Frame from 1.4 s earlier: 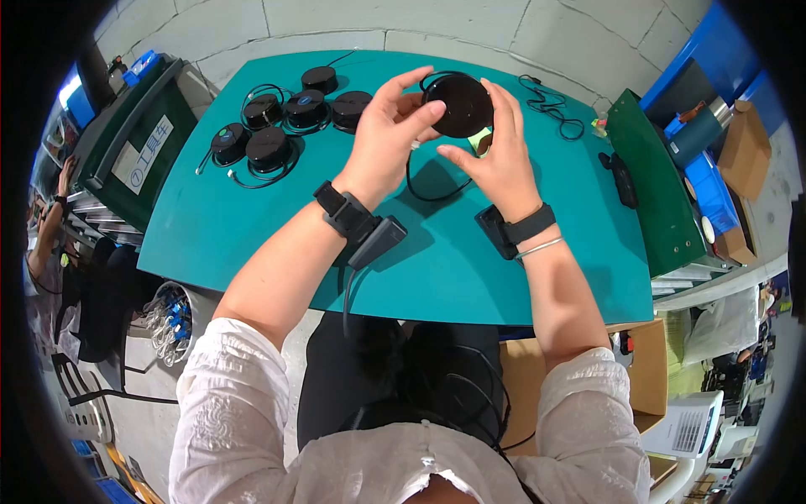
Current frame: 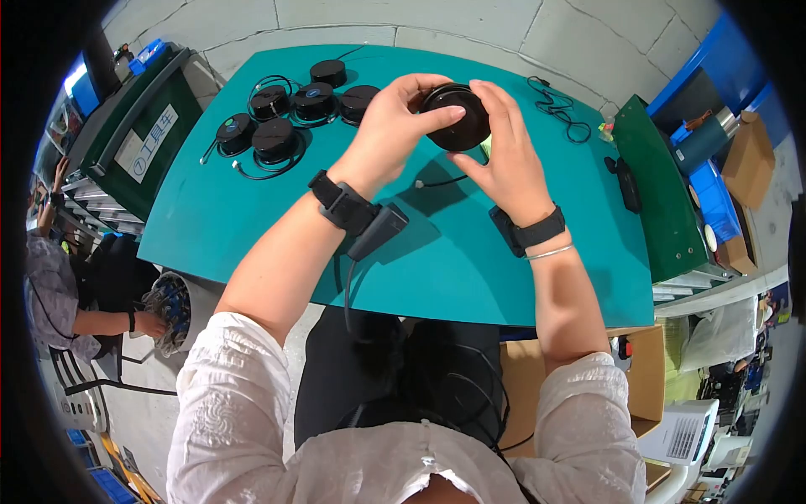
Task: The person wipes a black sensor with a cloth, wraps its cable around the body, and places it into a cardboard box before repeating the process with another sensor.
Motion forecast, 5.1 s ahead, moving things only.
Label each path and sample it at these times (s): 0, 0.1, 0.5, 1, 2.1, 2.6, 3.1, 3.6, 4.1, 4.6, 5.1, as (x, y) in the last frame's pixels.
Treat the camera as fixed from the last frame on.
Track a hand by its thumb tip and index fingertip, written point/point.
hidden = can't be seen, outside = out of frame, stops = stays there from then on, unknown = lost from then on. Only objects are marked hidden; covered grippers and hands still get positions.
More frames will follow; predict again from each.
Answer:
round black sensor with cable: (457, 117) (460, 122) (458, 126) (468, 113) (453, 110) (457, 131) (437, 127) (445, 151) (450, 135) (450, 155) (492, 125)
left hand: (462, 112)/(451, 87) (465, 113)/(451, 92) (459, 132)/(453, 97) (463, 114)/(446, 98) (436, 90)/(444, 85) (443, 96)/(456, 98) (423, 107)/(458, 121) (454, 121)/(480, 145) (439, 100)/(455, 101) (452, 118)/(460, 121) (418, 88)/(432, 107)
right hand: (460, 152)/(474, 86) (451, 153)/(478, 85) (472, 153)/(477, 96) (466, 149)/(496, 85) (447, 151)/(479, 84) (450, 166)/(474, 94) (492, 118)/(466, 109) (484, 117)/(469, 121) (483, 124)/(465, 104) (434, 184)/(458, 104) (482, 135)/(492, 99)

